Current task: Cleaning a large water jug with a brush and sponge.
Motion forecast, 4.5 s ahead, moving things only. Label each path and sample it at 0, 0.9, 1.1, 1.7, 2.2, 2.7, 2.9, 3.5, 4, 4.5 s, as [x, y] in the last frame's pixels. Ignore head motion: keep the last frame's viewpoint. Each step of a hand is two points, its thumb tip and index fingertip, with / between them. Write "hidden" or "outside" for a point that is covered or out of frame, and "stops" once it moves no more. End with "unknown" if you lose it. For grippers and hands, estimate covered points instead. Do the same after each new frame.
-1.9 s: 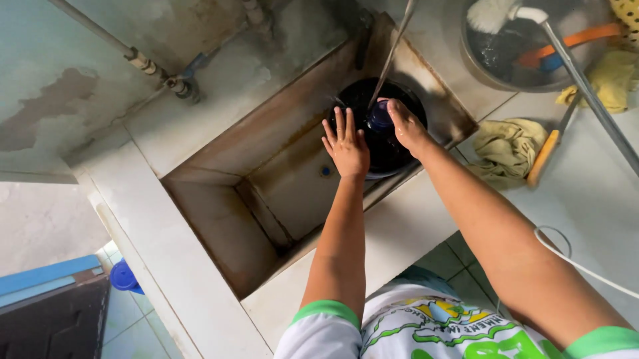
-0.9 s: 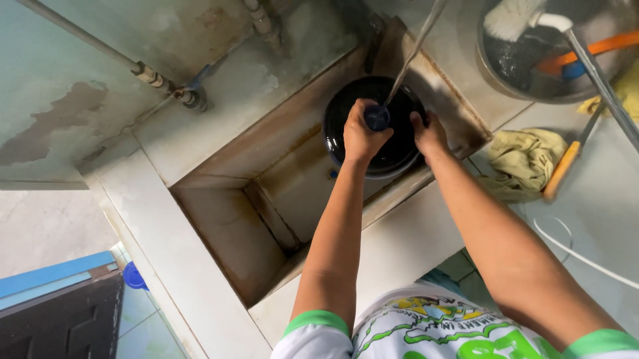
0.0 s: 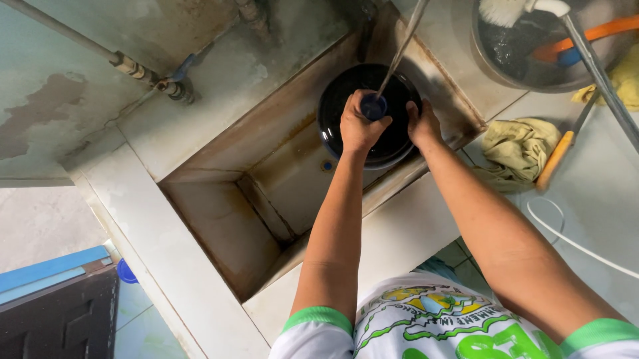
large blue water jug: [370, 118] [371, 118] [370, 118] [301, 142] [303, 142] [312, 112] [296, 94] [264, 82] [277, 73] [275, 62]
left hand: [389, 118]/[374, 95] [390, 119]/[375, 97] [391, 120]/[375, 99] [144, 196]/[165, 179] [163, 201]/[184, 187] [226, 186]/[247, 171] [247, 163]/[263, 157] [298, 130]/[282, 121] [311, 109]/[313, 99] [316, 108]/[321, 100]
right hand: [410, 104]/[425, 98] [411, 105]/[425, 99] [410, 107]/[422, 103] [391, 62]/[386, 71] [402, 58]/[410, 57] [364, 72]/[395, 54] [310, 110]/[347, 27] [243, 187]/[228, 95] [248, 193]/[225, 103] [249, 211]/[228, 134]

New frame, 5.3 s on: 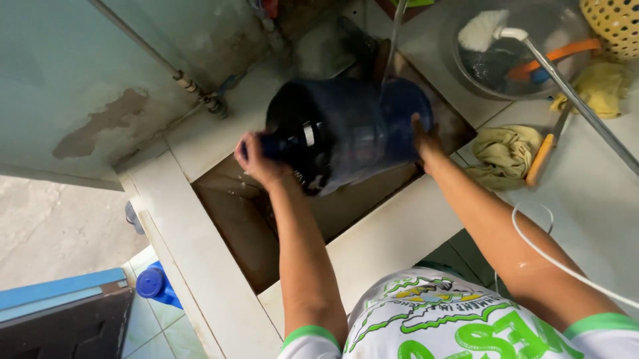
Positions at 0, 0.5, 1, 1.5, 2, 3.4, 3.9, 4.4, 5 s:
large blue water jug: [344, 135] [370, 150] [371, 152] [369, 152] [369, 151] [370, 152] [319, 132] [302, 149] [320, 137]
left hand: [250, 134]/[246, 135] [397, 111]/[383, 98] [372, 101]/[381, 106] [369, 101]/[381, 108] [370, 103]/[382, 109] [369, 105]/[381, 111] [182, 197]/[194, 180] [170, 211]/[183, 199] [216, 210]/[235, 200]
right hand: [418, 112]/[434, 118] [412, 128]/[412, 140] [399, 138]/[408, 139] [396, 138]/[406, 141] [397, 139]/[409, 140] [396, 139]/[411, 140] [404, 117]/[429, 95] [397, 102]/[413, 86] [396, 97]/[413, 82]

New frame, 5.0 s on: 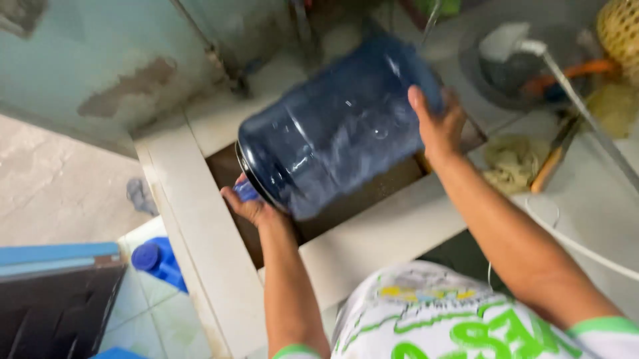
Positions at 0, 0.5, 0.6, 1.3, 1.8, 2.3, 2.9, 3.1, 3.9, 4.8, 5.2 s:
large blue water jug: [334, 130] [329, 91] [319, 93] [322, 96] [346, 98] [381, 114] [387, 146] stops
left hand: [221, 189]/[241, 182] [293, 162]/[304, 147] [302, 153]/[311, 138] [324, 145]/[322, 132] [263, 157]/[267, 162] [364, 71]/[347, 85] [401, 134]/[392, 108] [401, 132]/[391, 115] [400, 134]/[387, 119] stops
right hand: [415, 99]/[431, 89] [327, 124]/[364, 53] [322, 134]/[350, 61] [320, 154]/[344, 86] [459, 71]/[454, 67] [444, 119]/[420, 129] [412, 141]/[405, 154] [409, 145]/[412, 152] [405, 151]/[417, 152] stops

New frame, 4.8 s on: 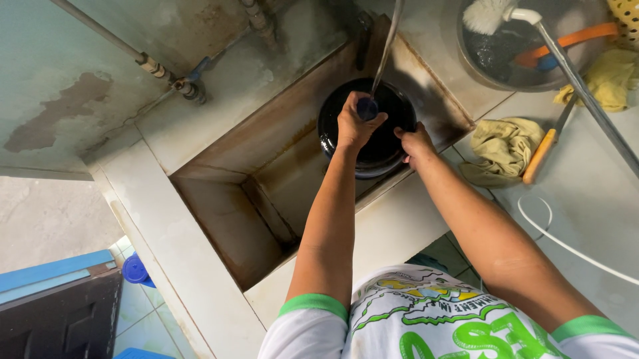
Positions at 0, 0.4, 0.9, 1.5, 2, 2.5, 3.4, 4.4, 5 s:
large blue water jug: [367, 128] [369, 128] [368, 128] [368, 130] [326, 131] [269, 118] [316, 134] [326, 148] [387, 120]
orange scrub brush: [566, 41] [566, 41] [566, 41] [566, 41] [566, 41] [566, 41] [566, 41] [566, 41] [592, 34]
left hand: [384, 114]/[368, 99] [386, 114]/[369, 99] [386, 116]/[370, 100] [387, 117]/[370, 102] [257, 134]/[241, 126] [111, 243]/[128, 213] [177, 200]/[200, 186] [310, 117]/[295, 123] [410, 100]/[390, 94]
right hand: [394, 128]/[408, 125] [396, 128]/[407, 124] [395, 129]/[408, 126] [396, 130]/[410, 127] [403, 108]/[415, 75] [394, 72]/[394, 45] [408, 90]/[423, 74] [460, 61]/[457, 51] [584, 50]/[579, 22]

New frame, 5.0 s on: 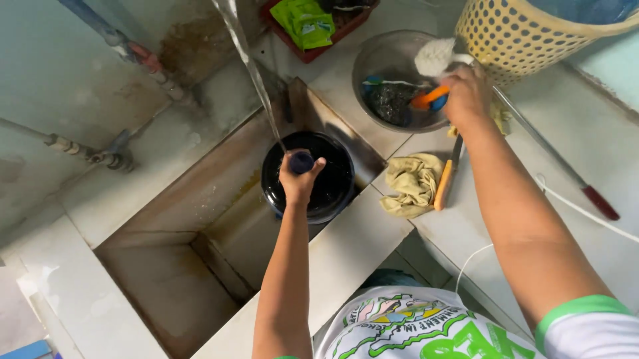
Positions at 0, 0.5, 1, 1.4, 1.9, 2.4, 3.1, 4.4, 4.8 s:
large blue water jug: [309, 177] [262, 208] [261, 223] [261, 226] [268, 222] [279, 222] [265, 222] [269, 221] [274, 220]
orange scrub brush: [444, 92] [439, 88] [190, 222] [188, 221] [224, 229] [230, 260] [183, 247] [219, 235] [216, 232]
left hand: [324, 158]/[307, 155] [203, 219]/[192, 227] [218, 232]/[206, 233] [222, 245]/[207, 240] [207, 245]/[203, 246] [205, 255]/[212, 252] [200, 252]/[199, 253] [201, 255]/[209, 250] [209, 248]/[213, 248]
right hand: [450, 99]/[440, 80] [448, 100]/[439, 89] [233, 205]/[228, 198] [234, 200]/[232, 196] [257, 215]/[257, 209] [263, 244]/[261, 239] [228, 231]/[225, 222] [256, 224]/[255, 215] [252, 220]/[250, 211]

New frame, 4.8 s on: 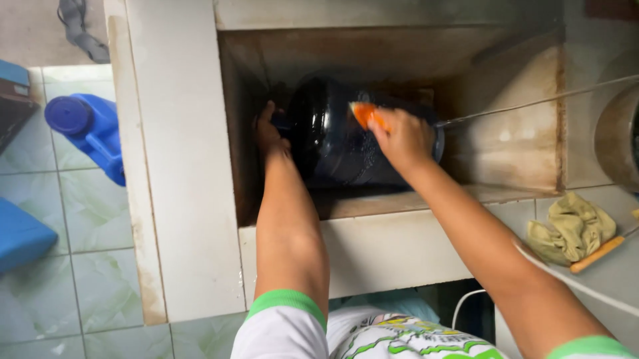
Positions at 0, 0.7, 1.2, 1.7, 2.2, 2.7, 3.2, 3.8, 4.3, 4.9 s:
orange scrub brush: [378, 120] [366, 107] [391, 90] [372, 111] [382, 138] [391, 127] [371, 99] [373, 94] [438, 137] [439, 123]
left hand: [273, 102]/[273, 105] [283, 103]/[277, 102] [284, 97]/[276, 97] [281, 97]/[272, 100] [259, 99]/[268, 103] [257, 96]/[264, 97] [265, 95]/[268, 98] [265, 91]/[273, 94] [255, 97]/[266, 94] [263, 105]/[270, 103]
right hand: [372, 126]/[377, 116] [359, 109]/[365, 101] [377, 99]/[386, 90] [366, 115]/[372, 105] [379, 143]/[380, 132] [385, 130]/[389, 120] [364, 100]/[368, 92] [365, 99]/[369, 89] [433, 144]/[438, 135] [431, 124]/[435, 118]

